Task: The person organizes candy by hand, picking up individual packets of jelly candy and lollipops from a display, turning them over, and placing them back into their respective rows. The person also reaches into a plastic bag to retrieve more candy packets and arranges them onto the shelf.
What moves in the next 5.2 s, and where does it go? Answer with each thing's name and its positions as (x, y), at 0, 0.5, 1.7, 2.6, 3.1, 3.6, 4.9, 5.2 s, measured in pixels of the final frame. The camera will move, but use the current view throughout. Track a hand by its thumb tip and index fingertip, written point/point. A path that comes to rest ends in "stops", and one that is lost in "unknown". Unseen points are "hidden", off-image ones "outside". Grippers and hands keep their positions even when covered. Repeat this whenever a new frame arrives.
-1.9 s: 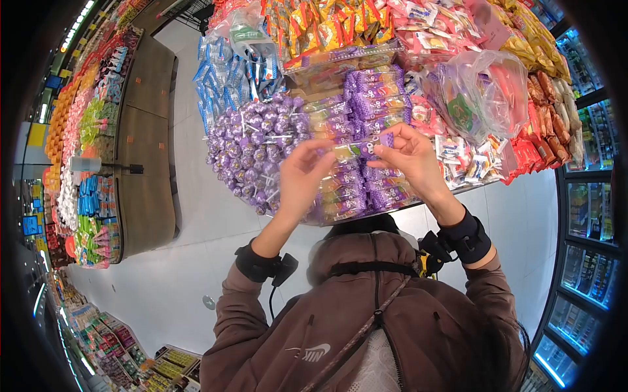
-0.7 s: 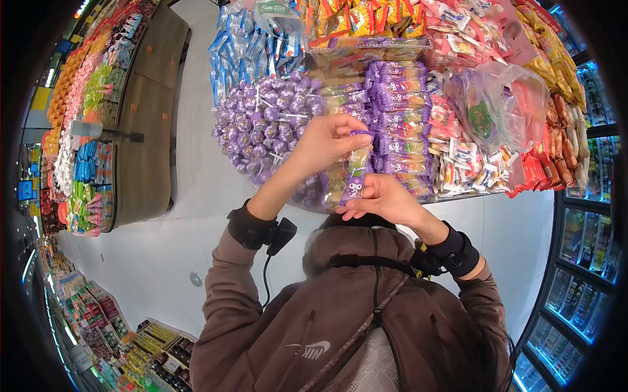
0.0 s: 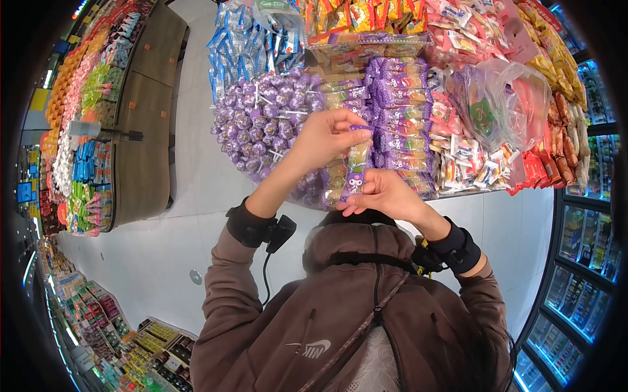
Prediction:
purple-ended jelly candy packet with green filling: (357, 163) (357, 163) (339, 144) (335, 87) (334, 86) (344, 86) stops
left hand: (367, 135)/(365, 131) (366, 135)/(364, 131) (309, 149)/(311, 156) unknown
right hand: (352, 195)/(364, 194) (350, 195)/(362, 194) (351, 147)/(346, 129) (348, 98)/(342, 87) (346, 89)/(345, 81) (538, 67)/(540, 63) (490, 100)/(489, 95) (516, 99)/(518, 96)

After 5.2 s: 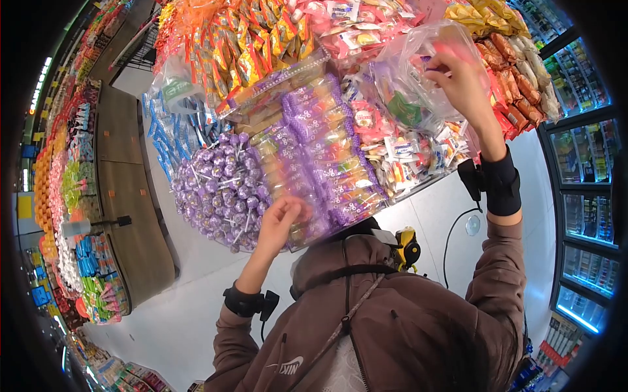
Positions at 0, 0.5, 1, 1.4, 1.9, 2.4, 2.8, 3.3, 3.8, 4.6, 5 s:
purple-ended jelly candy packet with orange-red filling: (422, 65) (430, 113) (338, 167) (335, 170) (331, 169) (335, 184) (339, 153) (336, 161) (328, 168) (325, 207) (257, 181)
left hand: (297, 204)/(303, 203) (305, 192)/(313, 192) (313, 190)/(321, 180) (317, 193)/(319, 182) (317, 191)/(317, 183) (302, 214)/(312, 202) (333, 192)/(322, 169) (341, 196)/(341, 184) (327, 199)/(325, 185) (323, 223)/(322, 211) (262, 184)/(258, 179)
right hand: (430, 75)/(432, 69) (483, 107)/(488, 98) (353, 144)/(355, 139) (350, 147)/(354, 144) (357, 144)/(357, 140) (362, 170)/(361, 161) (355, 129)/(351, 108) (332, 126)/(328, 111) (339, 157)/(334, 142) (335, 204)/(342, 200) (337, 195)/(337, 185)

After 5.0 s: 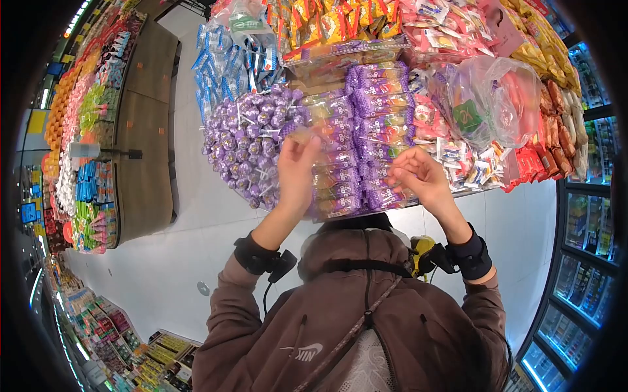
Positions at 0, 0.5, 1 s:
purple-ended jelly candy packet with orange-red filling: (316, 135) (321, 141) (313, 112)
left hand: (321, 140)/(317, 135) (334, 142)/(331, 134) (301, 125)/(300, 115)
right hand: (393, 174)/(394, 165) (350, 154)/(344, 139) (331, 117)/(324, 105)

